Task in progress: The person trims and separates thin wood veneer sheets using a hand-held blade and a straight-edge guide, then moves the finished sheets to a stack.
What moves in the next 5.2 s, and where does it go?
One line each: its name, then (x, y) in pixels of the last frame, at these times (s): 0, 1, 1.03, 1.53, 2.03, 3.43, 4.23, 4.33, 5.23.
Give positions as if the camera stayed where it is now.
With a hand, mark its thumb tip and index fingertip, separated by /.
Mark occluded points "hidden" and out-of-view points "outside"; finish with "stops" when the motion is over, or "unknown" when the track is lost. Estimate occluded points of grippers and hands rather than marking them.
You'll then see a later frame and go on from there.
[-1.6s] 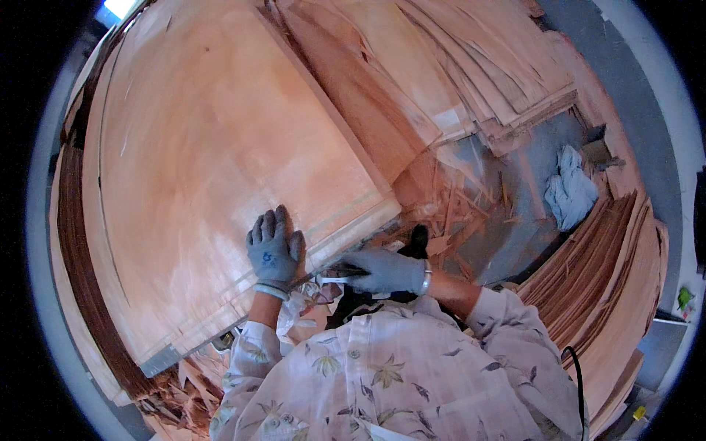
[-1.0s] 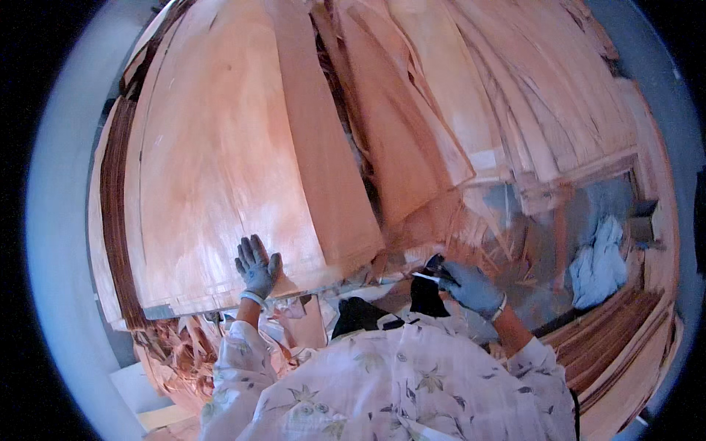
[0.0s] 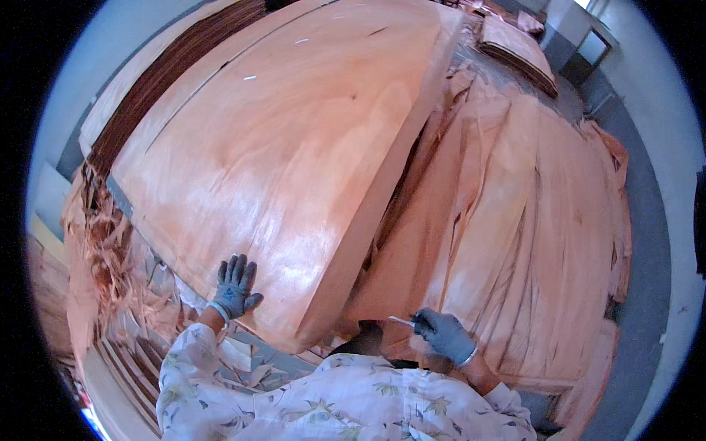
small dark-handled knife: (420, 322) (324, 116) (319, 115) (303, 126) (295, 135) (472, 158) (407, 49) (380, 46) (339, 65)
long white tape strip: (402, 321) (353, 146) (347, 144) (342, 156) (339, 168) (466, 158) (434, 54) (411, 48) (386, 77)
left hand: (261, 299)/(251, 265) (277, 257)/(270, 242) (281, 252)/(274, 237) (301, 145)/(295, 127) (302, 157)/(298, 143) (293, 169)/(285, 158) (339, 79)/(324, 71) (339, 77)/(327, 71) (348, 66)/(340, 59)
right hand: (419, 325)/(420, 319) (324, 127)/(325, 128) (316, 127)/(318, 128) (305, 138)/(308, 138) (302, 147)/(287, 133) (475, 161)/(471, 160) (409, 50)/(402, 48) (382, 47)/(375, 46) (343, 67)/(343, 69)

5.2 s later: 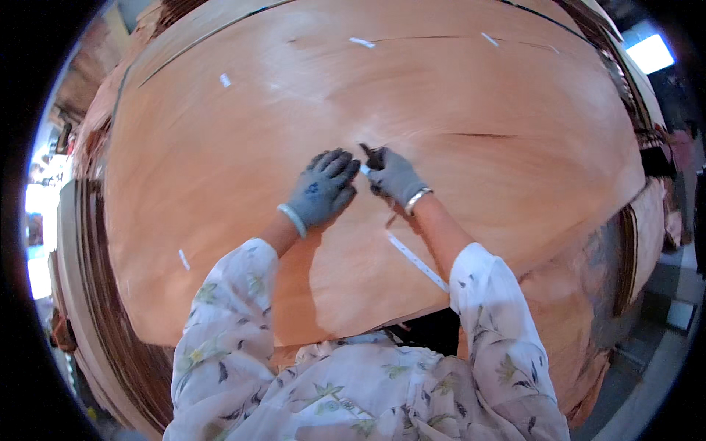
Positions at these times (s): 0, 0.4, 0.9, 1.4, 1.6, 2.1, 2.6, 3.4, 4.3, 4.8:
small dark-handled knife: (372, 155) (351, 205) (466, 121) (461, 131) (482, 148) (533, 130) (521, 125) (536, 312) (613, 255) (578, 113)
long white tape strip: (402, 247) (406, 259) (464, 175) (460, 187) (471, 190) (521, 179) (509, 181) (532, 305) (608, 251) (571, 120)
left hand: (352, 190)/(358, 164) (342, 193)/(350, 167) (409, 154)/(420, 133) (447, 157)/(453, 135) (450, 165)/(460, 140) (471, 154)/(483, 134) (511, 152)/(516, 135) (489, 140)/(498, 119) (497, 165)/(500, 135) (572, 133)/(574, 117)
right hand: (367, 169)/(372, 166) (351, 215)/(350, 208) (458, 132)/(456, 130) (458, 146)/(462, 148) (475, 159)/(474, 166) (526, 139)/(520, 137) (517, 136)/(517, 137) (535, 316)/(528, 311) (610, 258)/(608, 250) (576, 120)/(572, 118)

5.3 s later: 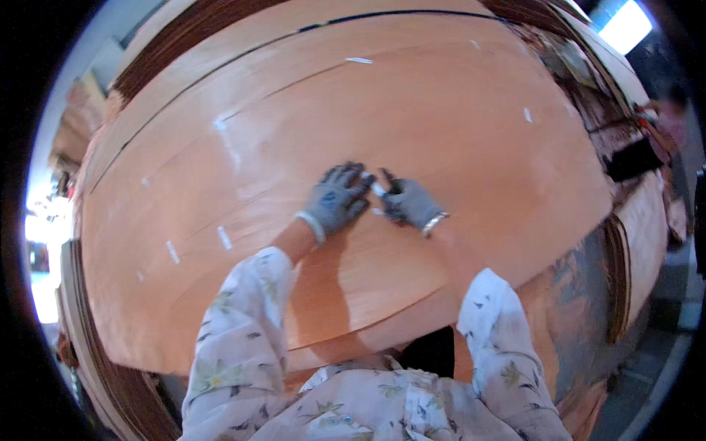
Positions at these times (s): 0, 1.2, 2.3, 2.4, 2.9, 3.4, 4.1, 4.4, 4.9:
small dark-handled knife: (390, 181) (464, 181) (580, 345) (589, 332) (615, 222) (615, 175) (593, 122) (569, 80) (516, 16)
long white tape strip: (377, 193) (456, 182) (576, 338) (585, 325) (610, 217) (611, 174) (592, 125) (566, 82) (515, 20)
left hand: (366, 203)/(371, 178) (442, 162)/(452, 141) (512, 226)/(511, 196) (509, 227)/(507, 197) (514, 239)/(510, 212) (576, 186)/(568, 178) (581, 195)/(569, 180) (590, 202)/(576, 190) (588, 195)/(582, 191)
right hand: (377, 193)/(386, 199) (461, 190)/(459, 194) (575, 345)/(573, 341) (584, 331)/(583, 328) (611, 224)/(610, 220) (617, 182)/(612, 174) (595, 125)/(589, 122) (573, 86)/(566, 84) (520, 21)/(514, 19)

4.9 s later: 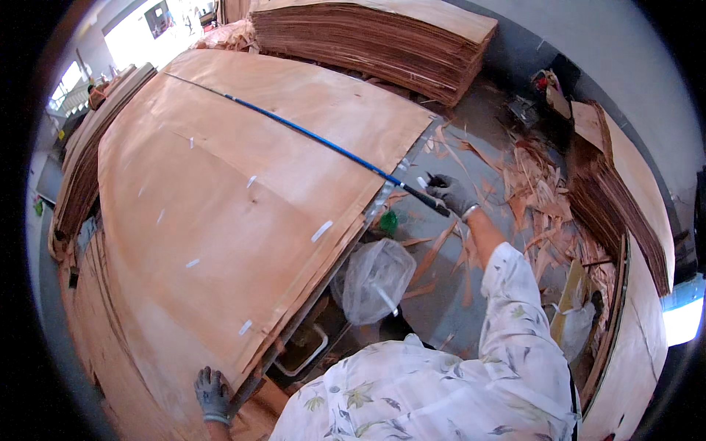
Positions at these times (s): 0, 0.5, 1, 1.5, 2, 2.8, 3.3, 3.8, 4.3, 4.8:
small dark-handled knife: (436, 180) (420, 168) (412, 173) hidden hidden hidden hidden (406, 232) (369, 225) (313, 215)
long white tape strip: (422, 183) (406, 173) hidden hidden hidden hidden hidden hidden hidden hidden
large taped wood veneer sheet: (226, 154) (226, 154) (226, 154) (226, 154) (168, 173) (179, 152) (207, 137) (204, 136) (214, 130) (223, 118)
long blue rod with black handle: (303, 131) (303, 131) (303, 131) (280, 133) (251, 148) (251, 153) (255, 145) (256, 144) (264, 131) (212, 182)
left hand: (227, 390)/(217, 374) (253, 393)/(242, 384) (238, 400)/(233, 402) (229, 381)/(232, 383) (243, 350)/(240, 360) (259, 216)/(252, 217) (304, 221)/(302, 215) (273, 260)/(257, 264) (281, 254)/(267, 257) (333, 246)/(296, 241)
right hand: (430, 189)/(430, 182) (412, 169)/(409, 170) (404, 179)/(408, 171) (414, 213)/(413, 211) (392, 236)/(391, 230) (397, 249)/(396, 242) (397, 253)/(396, 250) (401, 249)/(396, 239) (408, 236)/(406, 231) (308, 238)/(306, 241)

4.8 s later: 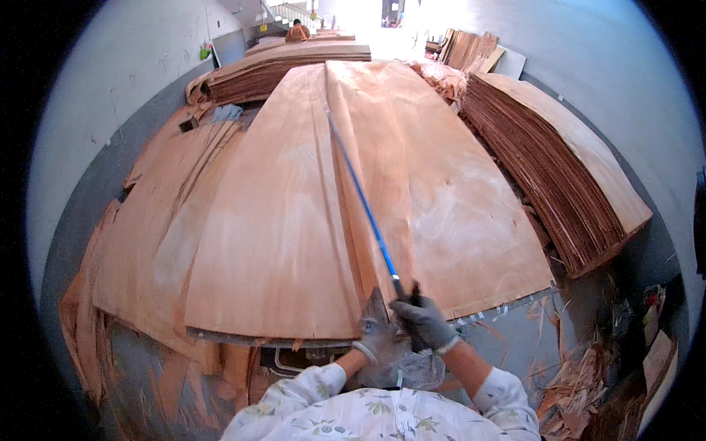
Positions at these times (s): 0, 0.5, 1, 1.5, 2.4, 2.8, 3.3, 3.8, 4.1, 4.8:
small dark-handled knife: (415, 293) (411, 287) (521, 318) (528, 292) (405, 321) (410, 327) (459, 289) (318, 286) (305, 295) (400, 285)
large taped wood veneer sheet: (408, 160) (412, 170) (421, 179) (377, 167) (364, 176) (356, 190) (354, 197) (354, 166) (353, 162) (367, 169)
long blue rod with black handle: (363, 198) (299, 154) stops
left hand: (404, 320)/(382, 293) (378, 323)/(369, 306) (337, 267)/(332, 244) (299, 322)/(291, 306) (306, 321)/(300, 306) (299, 322)/(293, 307) (296, 314)/(287, 302) (306, 315)/(304, 300) (309, 315)/(309, 300) (330, 281)/(321, 272)
right hand: (398, 305)/(393, 304) (395, 304)/(389, 299) (520, 305)/(514, 304) (530, 278)/(539, 272) (416, 320)/(414, 317) (421, 329)/(416, 323) (450, 296)/(457, 283) (343, 287)/(345, 279) (330, 296)/(329, 287) (351, 317)/(347, 301)

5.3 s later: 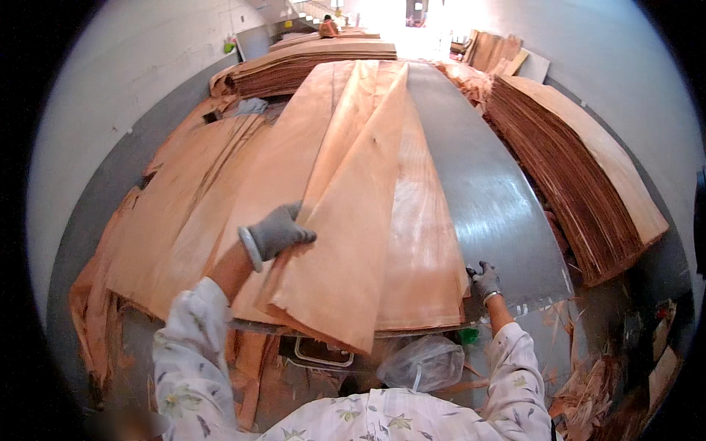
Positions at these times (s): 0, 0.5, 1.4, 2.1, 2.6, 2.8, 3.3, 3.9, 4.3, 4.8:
small dark-handled knife: (472, 273) hidden hidden (377, 302) (377, 302) hidden hidden hidden hidden hidden
large taped wood veneer sheet: (353, 165) (268, 210) (181, 309) (203, 248) (213, 255) (207, 251) (202, 285) (188, 365) (162, 374) (176, 351)
left hand: (315, 238)/(318, 221) (179, 337)/(178, 302) (156, 418)/(152, 401) (150, 372)/(133, 348) (149, 408)/(140, 400) (152, 417)/(146, 413) outside (170, 412)/(161, 396) (147, 420)/(139, 406) (134, 416)/(128, 406)
right hand: (473, 274)/(482, 262) (336, 221)/(312, 192) (235, 266)/(224, 260) (154, 337)/(151, 331) (289, 220)/(276, 205) (270, 210)/(269, 209) (250, 230)/(245, 225) (225, 284)/(228, 281) (197, 329)/(175, 324) (289, 246)/(261, 226)

